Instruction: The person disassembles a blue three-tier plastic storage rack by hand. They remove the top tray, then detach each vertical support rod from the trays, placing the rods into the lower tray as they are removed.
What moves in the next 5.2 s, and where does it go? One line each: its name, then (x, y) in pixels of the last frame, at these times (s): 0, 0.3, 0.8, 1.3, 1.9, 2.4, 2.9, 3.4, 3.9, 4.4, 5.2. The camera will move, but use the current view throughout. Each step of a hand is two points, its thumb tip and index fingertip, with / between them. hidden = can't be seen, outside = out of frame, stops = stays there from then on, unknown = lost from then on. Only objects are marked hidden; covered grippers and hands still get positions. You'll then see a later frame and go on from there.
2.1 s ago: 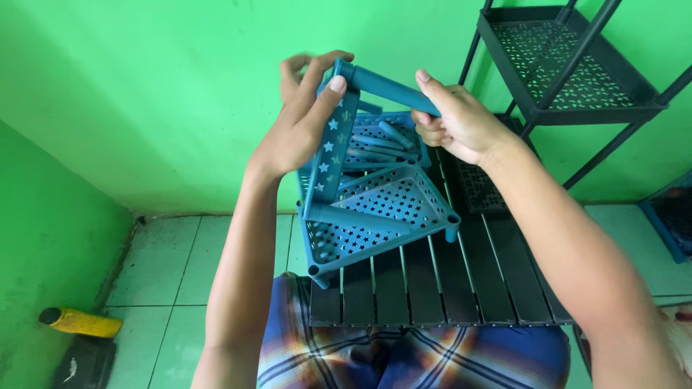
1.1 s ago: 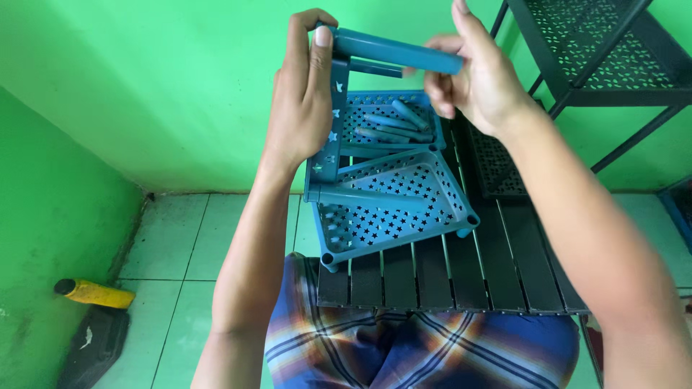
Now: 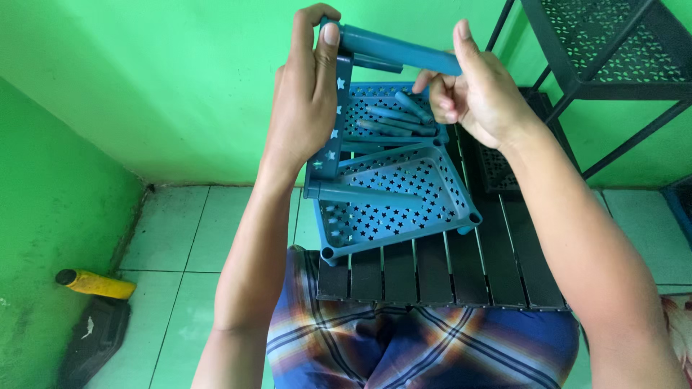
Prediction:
blue star-perforated tray with support rods: (333, 113) (335, 115) (341, 117) (341, 116) (345, 120) (330, 123) (284, 122) (289, 122) (286, 119) (295, 109) (363, 114)
blue star-perforated tray with short feet: (396, 200) (396, 200) (396, 200) (396, 200) (396, 200) (396, 200) (396, 200) (396, 200) (394, 193) (407, 190) (407, 190)
blue plastic support rod: (404, 52) (398, 58) (404, 62) (405, 64) (418, 63) (430, 53) (389, 96) (362, 95) stops
blue plastic support rod: (376, 64) (369, 63) hidden hidden hidden (373, 66) (337, 50) (348, 50) (351, 37) (367, 26) (398, 23)
blue plastic support rod: (371, 196) (365, 194) (369, 197) (373, 197) (375, 201) (365, 204) (323, 212) (328, 217) (332, 216) (338, 213) (301, 213)
left hand: (328, 29)/(333, 14) (334, 32)/(338, 17) (335, 38)/(343, 22) (328, 43)/(342, 20) (336, 47)/(350, 31) (313, 55)/(330, 33) (230, 81)/(249, 64) (227, 88)/(247, 71) (219, 83)/(240, 64) (234, 105)/(246, 82) (360, 250)/(339, 206)
right hand: (464, 32)/(431, 92) (438, 54)/(427, 76) (445, 49)/(422, 84) (444, 48)/(424, 89) (440, 60)/(430, 68) (458, 60)/(453, 75) (412, 106)/(417, 96) (411, 182)/(415, 168) (412, 243)/(427, 224) (417, 239)/(435, 218) unknown

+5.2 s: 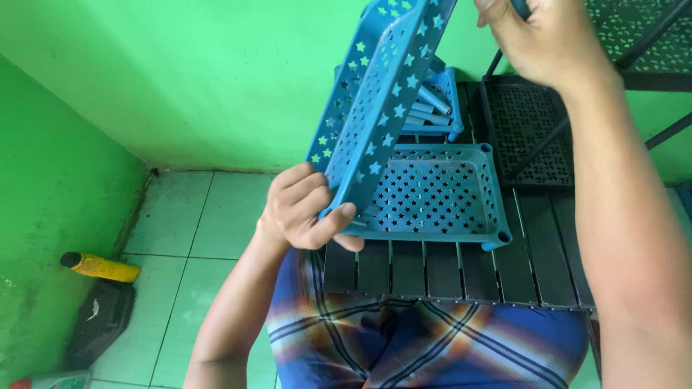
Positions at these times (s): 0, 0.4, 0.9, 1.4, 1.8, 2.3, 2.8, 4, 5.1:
blue star-perforated tray with support rods: (378, 103) (306, 97) (295, 158) (305, 166) (303, 167) (301, 170) (303, 166) (308, 170) (309, 169)
blue plastic support rod: outside outside (392, 27) (398, 57) (388, 56) (388, 69) (389, 62) (397, 76) (396, 79)
blue plastic support rod: (308, 211) (284, 212) (304, 263) (313, 280) (320, 286) (319, 285) (322, 286) stops
left hand: (368, 249)/(348, 203) (111, 160)/(213, 88) outside/(348, 14) (335, 2)/(337, 41) (328, 7)/(339, 53) (322, 6)/(336, 57) (320, 7)/(334, 56) (324, 12)/(336, 60) (329, 26)/(334, 58)

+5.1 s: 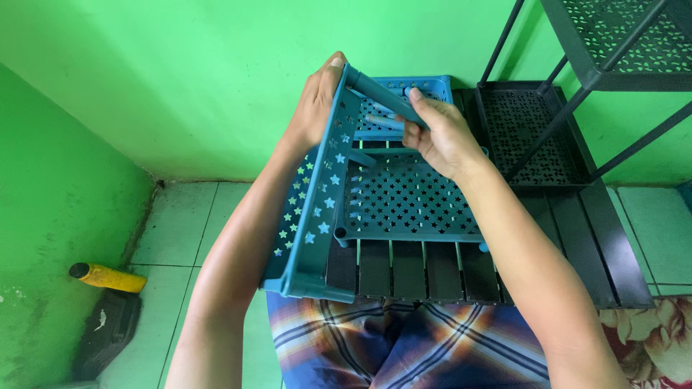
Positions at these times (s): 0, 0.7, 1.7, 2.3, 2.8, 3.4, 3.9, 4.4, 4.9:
blue star-perforated tray with support rods: (315, 184) (315, 187) (233, 201) (260, 187) (314, 131) (316, 78) (284, 134) (288, 176) (307, 174)
blue plastic support rod: (391, 102) (394, 103) (400, 103) (398, 88) stops
blue plastic support rod: (330, 294) (334, 297) (293, 303) (383, 246) (394, 215) (423, 61) (377, 80) (383, 101) (386, 92)
left hand: (333, 56)/(338, 83) (328, 61)/(334, 86) (236, 94)/(243, 98) (171, 75)/(219, 78) (248, 83)/(284, 91) (270, 84)/(240, 74) (313, 27)/(335, 20) (318, 27)/(325, 70) (335, 46)/(341, 57)
right hand: (416, 90)/(404, 115) (417, 95)/(405, 118) (413, 111)/(421, 97) (408, 130)/(388, 140) (407, 220)/(418, 202) (445, 89)/(428, 107) (400, 90)/(389, 119) (395, 88)/(383, 125) (403, 80)/(403, 123)

